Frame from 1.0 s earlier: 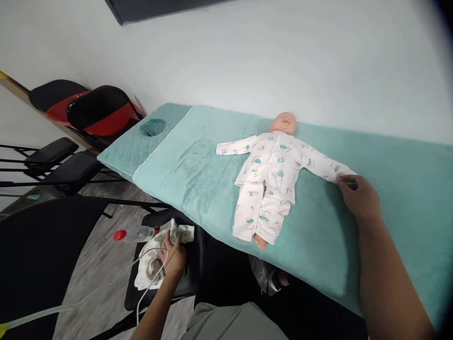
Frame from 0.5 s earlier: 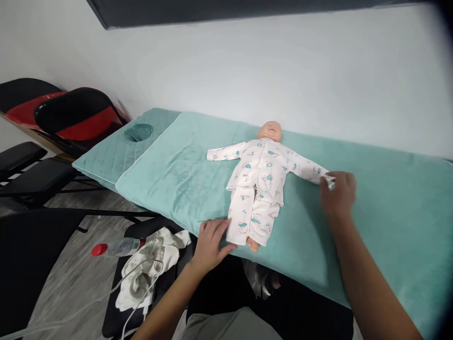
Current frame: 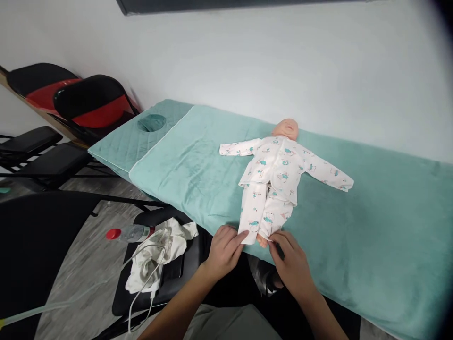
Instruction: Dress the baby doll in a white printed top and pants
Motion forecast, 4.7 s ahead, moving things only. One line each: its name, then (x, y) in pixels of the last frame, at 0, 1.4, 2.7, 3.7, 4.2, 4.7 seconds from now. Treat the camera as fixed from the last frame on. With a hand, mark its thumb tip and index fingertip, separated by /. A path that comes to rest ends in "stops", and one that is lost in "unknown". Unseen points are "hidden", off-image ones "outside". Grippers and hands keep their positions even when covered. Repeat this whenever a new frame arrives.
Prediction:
white top with teal print: (277, 162) (279, 158) (308, 161) stops
cream top with pale green print: (159, 253) (159, 253) (156, 253) (168, 227) (350, 234) (364, 229)
left hand: (241, 243)/(249, 233) (272, 161)/(262, 151) (175, 241)/(168, 229) (152, 228)/(161, 210) (306, 237)/(317, 208) (252, 207)/(260, 200)
right hand: (274, 245)/(270, 244) (297, 161)/(305, 155) (325, 212)/(321, 209) (264, 243)/(279, 202) (338, 212)/(332, 193) (383, 225)/(379, 214)

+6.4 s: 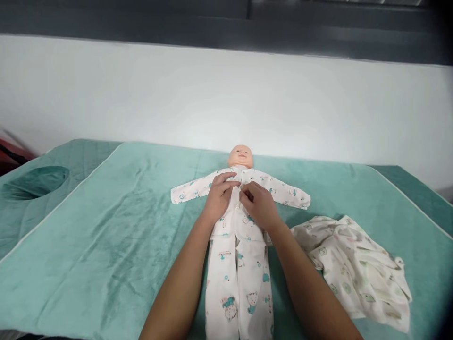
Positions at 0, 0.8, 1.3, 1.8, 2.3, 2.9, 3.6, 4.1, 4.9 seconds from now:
white top with teal print: (239, 194) (241, 196) (242, 195) (240, 196) (242, 197) (241, 196) (241, 199) (240, 199) (281, 207)
left hand: (231, 186)/(242, 186) (234, 188)/(246, 185) (237, 188)/(246, 186) (237, 187)/(242, 186) (239, 202)/(242, 201) (238, 206)/(242, 205) (240, 201)/(243, 204) (240, 203)/(242, 207) (180, 181)/(179, 173)
right hand: (243, 192)/(243, 198) (246, 186)/(245, 191) (249, 186)/(246, 190) (245, 186)/(244, 189) (251, 188)/(252, 194) (240, 211)/(247, 219) (248, 207)/(249, 213) (248, 200)/(246, 204) (304, 215)/(304, 216)

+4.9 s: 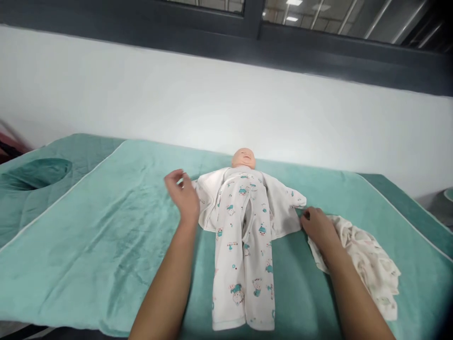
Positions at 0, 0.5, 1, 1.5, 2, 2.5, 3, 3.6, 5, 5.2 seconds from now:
baby doll: (243, 196) (243, 196) (242, 193) (249, 193) (246, 193) (248, 194) (248, 194) (239, 191) (237, 203) (237, 203)
white top with teal print: (280, 206) (211, 203) (211, 202) (214, 204) (210, 207) (210, 207) (278, 206) (282, 205) (296, 212) (297, 234)
white pants with teal print: (243, 250) (243, 250) (243, 250) (243, 250) (243, 250) (243, 250) (243, 250) (243, 250) (243, 250) (252, 261)
left hand: (189, 176)/(188, 169) (208, 174)/(207, 178) (203, 174)/(203, 179) (196, 184)/(199, 183) (204, 189)/(199, 178) (203, 189)/(197, 179) (271, 183)/(269, 173) (267, 189)/(270, 186) (252, 203)/(255, 191) (233, 208)/(223, 182)
right hand: (301, 213)/(301, 214) (219, 180)/(219, 177) (218, 180)/(217, 176) (229, 173)/(226, 168) (221, 179)/(216, 172) (271, 192)/(270, 180) (280, 186)/(276, 183) (285, 184)/(281, 184) (292, 185)/(288, 182) (260, 204)/(259, 188)

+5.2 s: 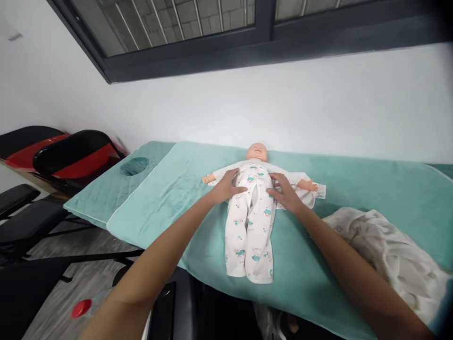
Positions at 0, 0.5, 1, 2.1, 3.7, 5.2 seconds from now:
baby doll: (253, 186) (253, 186) (253, 186) (253, 186) (253, 186) (207, 171)
white pants with teal print: (251, 222) (250, 225) (248, 234) (248, 254) (220, 227) (214, 232)
left hand: (246, 189)/(241, 169) (249, 191)/(242, 173) (236, 213)/(240, 194) (233, 286)/(243, 239) (214, 191)/(207, 175) (189, 155)/(200, 163)
right hand: (271, 188)/(272, 175) (264, 190)/(270, 179) (266, 197)/(273, 199) (256, 295)/(260, 244) (221, 185)/(224, 181) (208, 138)/(217, 144)

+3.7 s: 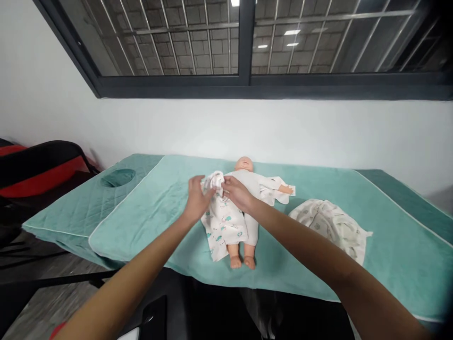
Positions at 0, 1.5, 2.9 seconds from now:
baby doll: (243, 198) (202, 177) (177, 180)
white top with teal print: (270, 194) (270, 194) (252, 195)
white pants with teal print: (222, 215) (215, 225) (236, 209)
left hand: (214, 190)/(207, 178) (190, 162)/(196, 170) (233, 183)/(234, 180)
right hand: (222, 182)/(222, 181) (203, 150)/(210, 155) (244, 178)/(243, 178)

